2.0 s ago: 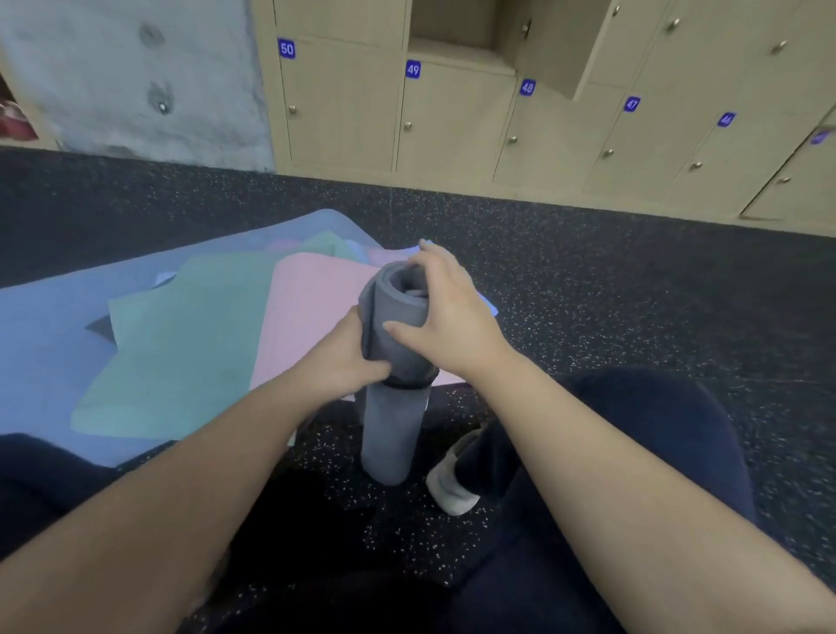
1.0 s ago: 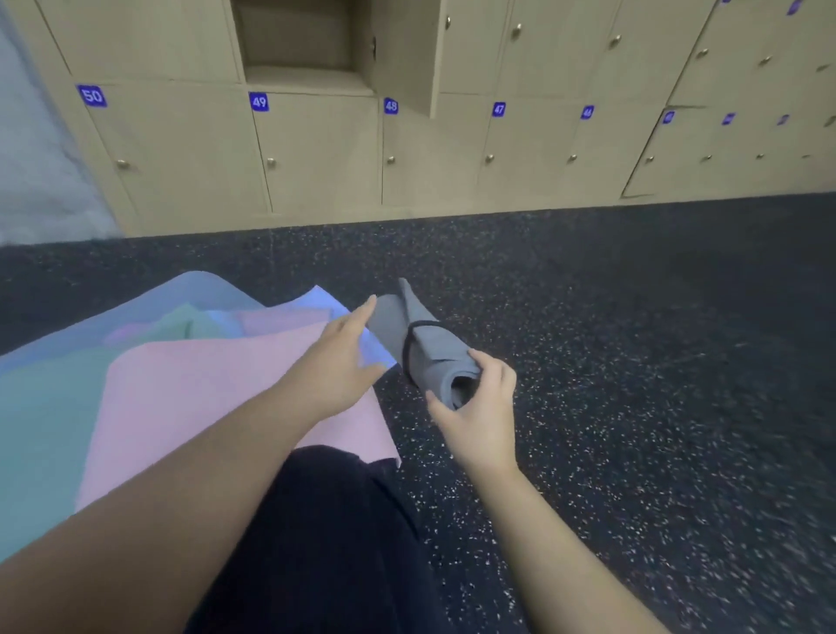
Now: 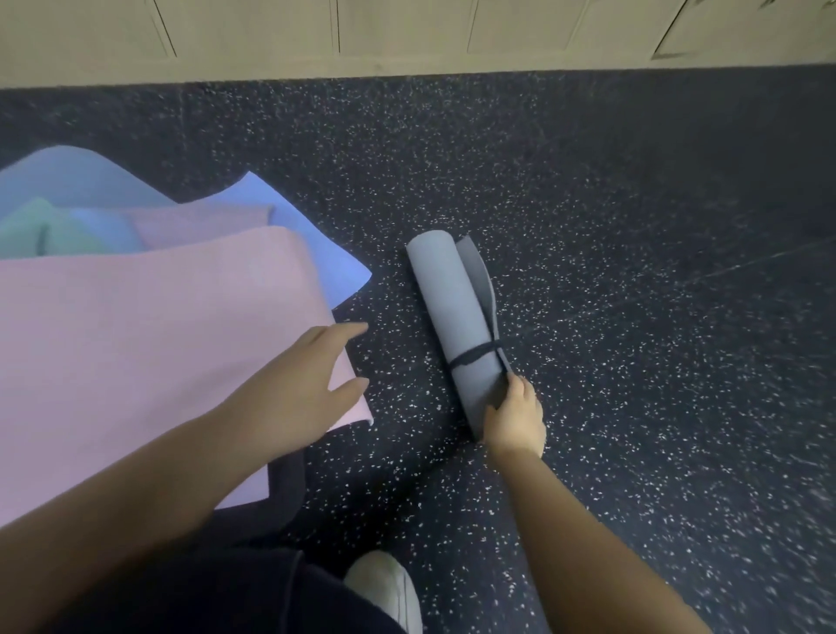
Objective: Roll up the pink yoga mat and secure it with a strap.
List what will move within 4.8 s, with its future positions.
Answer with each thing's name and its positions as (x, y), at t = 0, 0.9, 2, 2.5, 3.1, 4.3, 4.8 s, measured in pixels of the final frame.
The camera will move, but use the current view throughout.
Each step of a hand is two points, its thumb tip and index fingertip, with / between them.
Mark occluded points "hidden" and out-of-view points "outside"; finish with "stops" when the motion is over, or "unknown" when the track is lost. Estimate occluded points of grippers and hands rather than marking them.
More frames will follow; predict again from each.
rolled gray yoga mat with strap: (461, 329) (416, 348) stops
pink yoga mat with green underside: (157, 353) (157, 353) (144, 348) outside outside (97, 386) (81, 375)
left hand: (365, 373)/(368, 317) (252, 393)/(242, 347) (13, 512)/(31, 483) outside unknown
right hand: (495, 402)/(515, 369) (337, 410)/(329, 363) (236, 452)/(147, 449) outside unknown

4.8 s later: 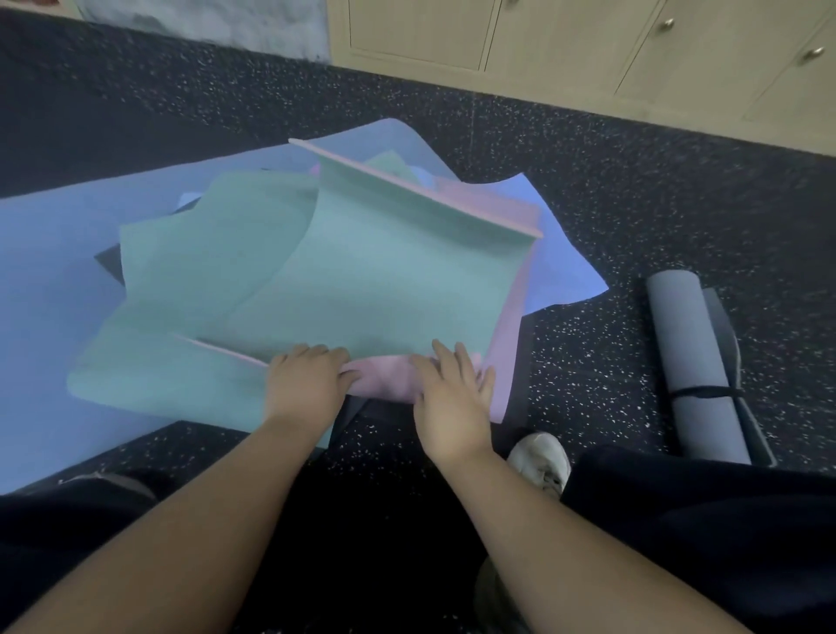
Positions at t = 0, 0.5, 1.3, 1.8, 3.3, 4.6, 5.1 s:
pink yoga mat with green underside: (385, 281) (321, 287) (317, 328) (318, 328) (326, 327) (328, 320) (329, 317)
left hand: (353, 363)/(336, 364) (275, 359)/(279, 355) (315, 432)/(320, 409) (310, 458)/(310, 418) (309, 428)/(282, 428) (312, 410)/(300, 395) (327, 415)/(314, 388)
right hand: (429, 395)/(413, 351) (387, 403)/(377, 339) (392, 416)/(395, 378) (391, 477)/(385, 426) (368, 417)/(386, 404) (365, 398)/(371, 388) (367, 374)/(373, 367)

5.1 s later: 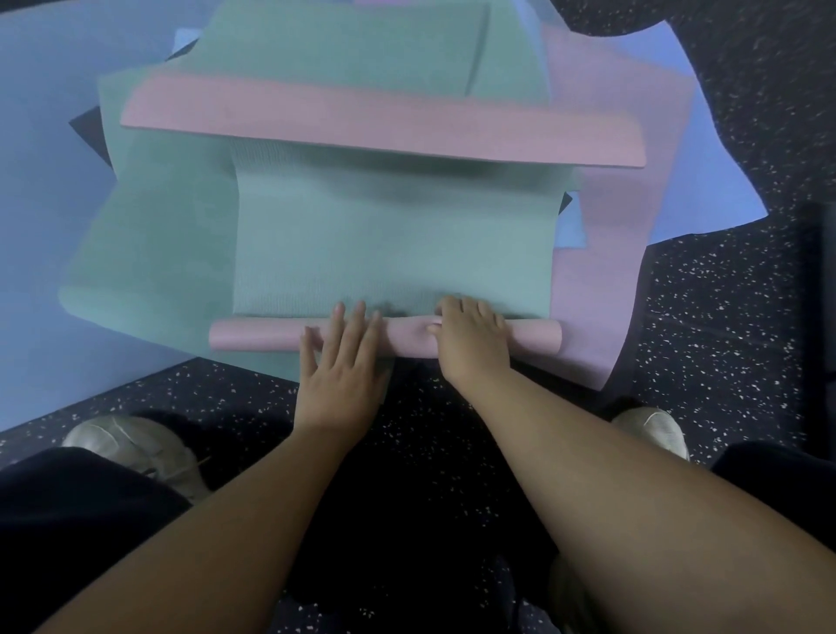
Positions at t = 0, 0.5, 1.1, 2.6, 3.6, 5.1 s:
pink yoga mat with green underside: (392, 235) (390, 232) (386, 226) (412, 277) (419, 270) (428, 237)
left hand: (384, 365)/(367, 325) (400, 320)/(372, 256) (341, 330)/(370, 292) (371, 382)/(385, 355) (401, 372)/(395, 344) (419, 309)/(421, 271)
right hand: (435, 314)/(442, 304) (424, 370)/(440, 311) (410, 261)/(430, 195) (482, 251)/(509, 184) (488, 249)/(509, 180) (508, 249)/(533, 183)

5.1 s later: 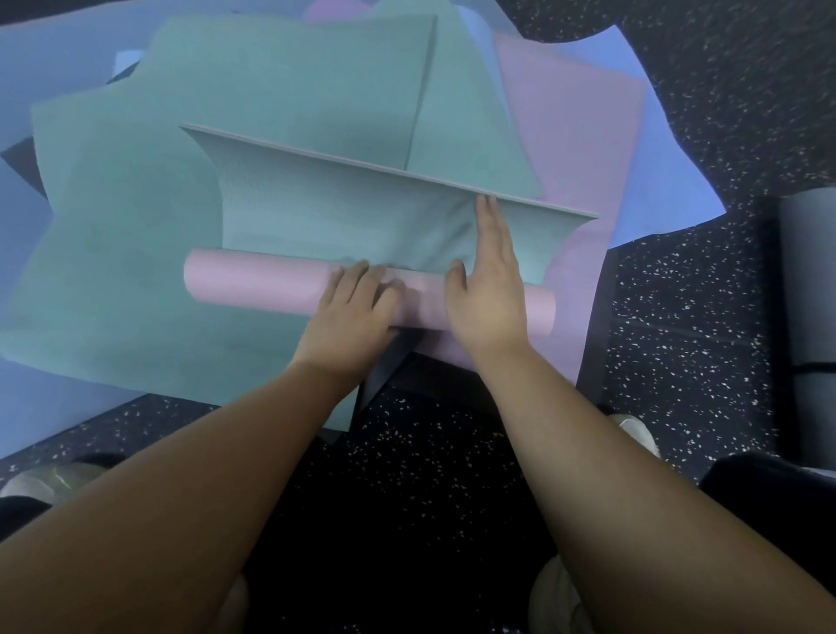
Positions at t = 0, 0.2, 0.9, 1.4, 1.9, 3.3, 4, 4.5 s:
pink yoga mat with green underside: (381, 255) (381, 250) (383, 237) (384, 318) (386, 405) (381, 346) (442, 395) (525, 413)
left hand: (379, 328)/(379, 289) (363, 309)/(381, 268) (377, 292)/(398, 218) (370, 367)/(390, 313) (387, 439)/(404, 379) (349, 399)/(327, 307) (330, 463)/(338, 376) (322, 527)/(361, 481)
right hand: (463, 264)/(482, 196) (464, 269)/(485, 200) (429, 299)/(444, 226) (429, 383)/(442, 318) (448, 448)/(441, 413) (388, 367)/(389, 286) (404, 422)/(373, 338) (485, 433)/(459, 362)

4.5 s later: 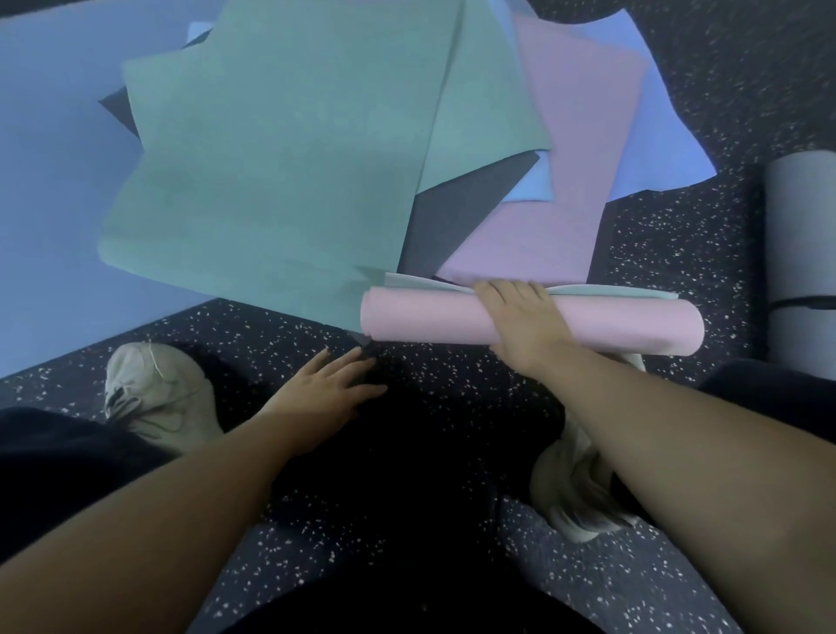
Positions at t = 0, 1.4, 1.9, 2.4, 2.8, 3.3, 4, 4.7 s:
pink yoga mat with green underside: (529, 318) (421, 280) (379, 244) (401, 322) (356, 349) (435, 406) (416, 367) (466, 366)
black elastic strap: hidden (335, 357) (237, 386) hidden (342, 88) (478, 26) (377, 88) (489, 107)
left hand: (358, 405)/(390, 373) (299, 378)/(298, 324) (214, 336)/(177, 199) unknown
right hand: (494, 336)/(475, 276) (411, 333)/(421, 227) (421, 357)/(459, 172) (434, 368)/(446, 173) (309, 416)/(313, 202) (367, 346)/(457, 94) (479, 306)/(432, 216) (519, 203)/(516, 259)

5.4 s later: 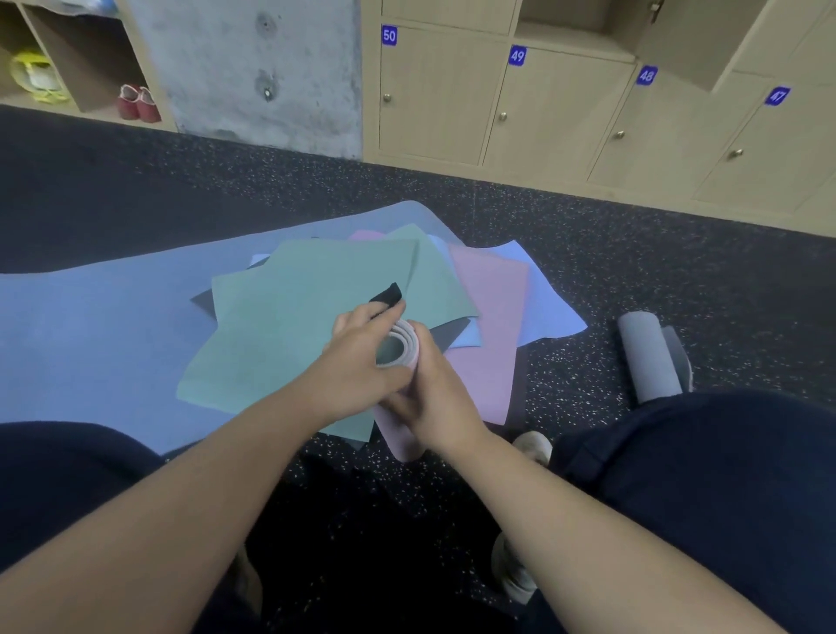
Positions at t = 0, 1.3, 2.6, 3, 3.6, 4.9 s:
pink yoga mat with green underside: (398, 392) (356, 312) (381, 318) (384, 323) (381, 359) (396, 363)
black elastic strap: (387, 297) (312, 261) (362, 278) (361, 283) (385, 317) (421, 341)
left hand: (406, 367)/(405, 298) (341, 257)/(333, 236) (370, 299)/(381, 249) (370, 312)/(381, 227) (376, 345)/(388, 294) (412, 348)/(404, 306)
right hand: (363, 382)/(389, 328) (341, 318)/(359, 239) (346, 342)/(363, 274) (349, 352)/(359, 281) (384, 340)/(379, 299) (425, 362)/(422, 337)

